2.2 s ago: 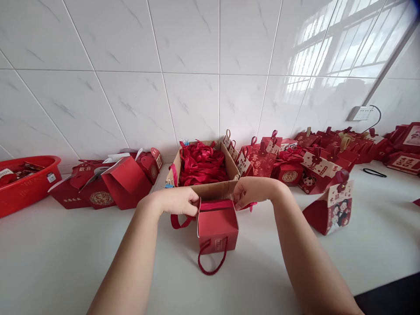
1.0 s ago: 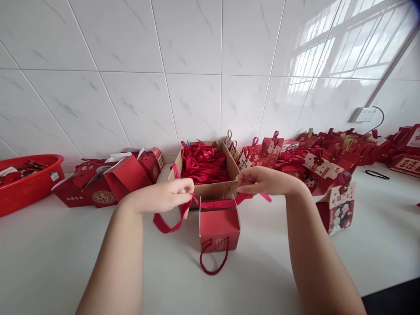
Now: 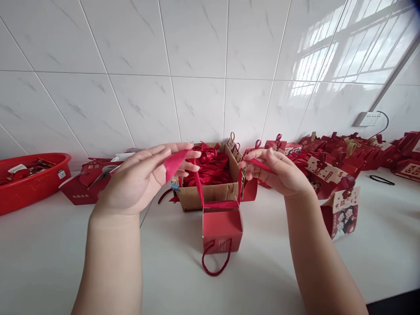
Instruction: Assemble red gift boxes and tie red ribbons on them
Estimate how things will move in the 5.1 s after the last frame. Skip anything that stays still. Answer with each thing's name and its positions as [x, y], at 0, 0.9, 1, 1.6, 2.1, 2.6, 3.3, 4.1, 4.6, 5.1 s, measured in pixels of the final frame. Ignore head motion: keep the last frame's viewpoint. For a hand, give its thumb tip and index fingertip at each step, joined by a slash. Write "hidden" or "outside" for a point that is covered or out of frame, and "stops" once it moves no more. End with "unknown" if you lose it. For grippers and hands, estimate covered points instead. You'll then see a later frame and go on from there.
red gift box with rope handle: [222, 229] [222, 229] [216, 233] [211, 239] [215, 237] [223, 239] [232, 243] [229, 244] stops
red satin ribbon: [219, 206] [211, 209] [210, 210] [206, 215] [209, 214] [220, 215] [227, 221] [226, 219] [233, 166] [231, 165]
left hand: [173, 151]/[187, 147] [173, 139]/[172, 145] [172, 136]/[167, 143] [177, 141]/[174, 150] [178, 146]/[181, 146] [191, 148]/[187, 144] [191, 151]/[190, 148] [211, 159]/[204, 156] [237, 170]/[234, 170] [234, 169]/[232, 166]
right hand: [261, 152]/[246, 160] [254, 149]/[257, 159] [253, 150]/[261, 152] [242, 155]/[249, 152] [260, 146]/[265, 148] [268, 143]/[273, 144] [281, 139]/[287, 142] [264, 146]/[269, 148] [236, 159]/[234, 157] [236, 159]/[233, 161]

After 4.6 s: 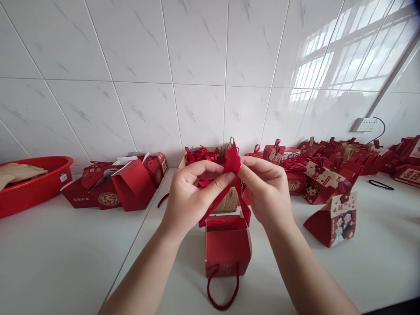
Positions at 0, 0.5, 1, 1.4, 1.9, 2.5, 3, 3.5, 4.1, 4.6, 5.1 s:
red gift box with rope handle: [228, 248] [228, 248] [228, 248] [228, 248] [228, 248] [228, 248] [228, 248] [228, 248] [236, 251] [238, 259] [237, 258]
red satin ribbon: [231, 171] [229, 169] [228, 170] [226, 167] [228, 177] [228, 176] [229, 175] [248, 174] [258, 173] [263, 174] [260, 177]
left hand: [235, 174]/[232, 174] [232, 173]/[231, 170] [230, 173]/[229, 163] [230, 175]/[228, 175] [233, 175]/[231, 176] [235, 175]/[230, 177] [235, 175]/[232, 177] [226, 222]/[225, 199] [237, 233]/[235, 220] [250, 229]/[241, 219] unknown
right hand: [234, 164]/[232, 163] [234, 164]/[231, 166] [230, 166]/[230, 160] [225, 170]/[223, 162] [228, 165]/[231, 164] [231, 163]/[235, 163] [233, 163]/[236, 162] [257, 150]/[261, 150] [268, 146]/[269, 147] [275, 145]/[276, 146] [269, 147]/[270, 147]

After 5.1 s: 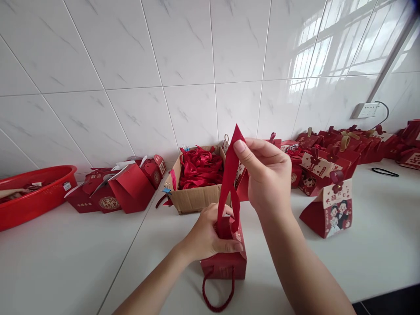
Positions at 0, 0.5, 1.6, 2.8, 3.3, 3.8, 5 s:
red gift box with rope handle: [221, 253] [221, 253] [218, 258] [223, 257] [228, 287] [228, 285] [230, 289]
red satin ribbon: [230, 175] [233, 180] [191, 188] [221, 208] [220, 232] [219, 233] [226, 229]
right hand: [236, 144]/[238, 145] [245, 141]/[247, 142] [185, 142]/[189, 146] [247, 204]/[248, 214] [231, 252]/[227, 249] [209, 268]/[224, 253] [227, 216]/[229, 224]

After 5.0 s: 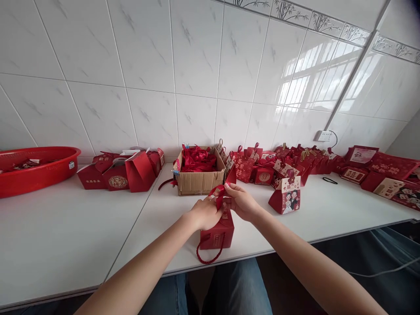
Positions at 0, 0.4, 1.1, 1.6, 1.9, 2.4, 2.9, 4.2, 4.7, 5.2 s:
red satin ribbon: [219, 194] [220, 193] [224, 196] [220, 200] [220, 200] [219, 194] [220, 194] [223, 194] [219, 212] [217, 212]
left hand: [225, 205]/[224, 207] [227, 214]/[226, 204] [229, 207]/[228, 204] [227, 215]/[225, 209] [229, 214]/[226, 211] [217, 200]/[227, 192] [220, 194]/[223, 195] [203, 190]/[190, 201] [185, 212]/[170, 224] [183, 215]/[169, 228]
right hand: [222, 183]/[222, 189] [223, 184]/[224, 191] [225, 186]/[225, 192] [227, 200]/[232, 204] [229, 196]/[230, 205] [227, 194]/[230, 202] [226, 192]/[228, 199] [244, 187]/[245, 203] [253, 199]/[254, 217] [255, 198]/[255, 215]

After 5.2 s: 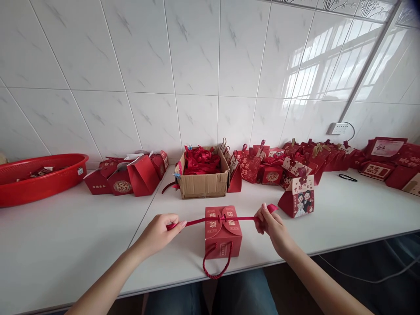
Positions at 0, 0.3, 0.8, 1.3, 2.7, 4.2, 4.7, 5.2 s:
left hand: [185, 222]/[171, 236] [178, 224]/[173, 225] [195, 223]/[194, 242] [208, 218]/[208, 218] [222, 203]/[223, 205] [210, 208]/[216, 211] [221, 198]/[227, 194] [227, 194]/[233, 173]
right hand: [262, 203]/[263, 221] [261, 207]/[255, 209] [260, 211]/[251, 207] [240, 220]/[239, 212] [223, 213]/[223, 217] [220, 214]/[217, 216] [221, 219]/[223, 230] [219, 213]/[220, 225]

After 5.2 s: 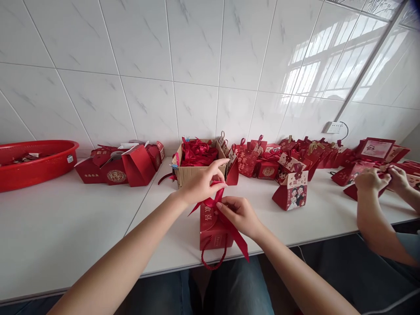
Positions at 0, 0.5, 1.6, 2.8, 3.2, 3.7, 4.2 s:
left hand: [225, 185]/[231, 165] [213, 193]/[213, 200] [215, 205]/[212, 210] [215, 203]/[215, 202] [212, 204]/[215, 208] stops
right hand: [217, 204]/[216, 215] [218, 204]/[216, 214] [220, 212]/[212, 205] [219, 200]/[215, 211] [223, 203]/[220, 210] [229, 208]/[224, 207] [221, 200]/[218, 192]

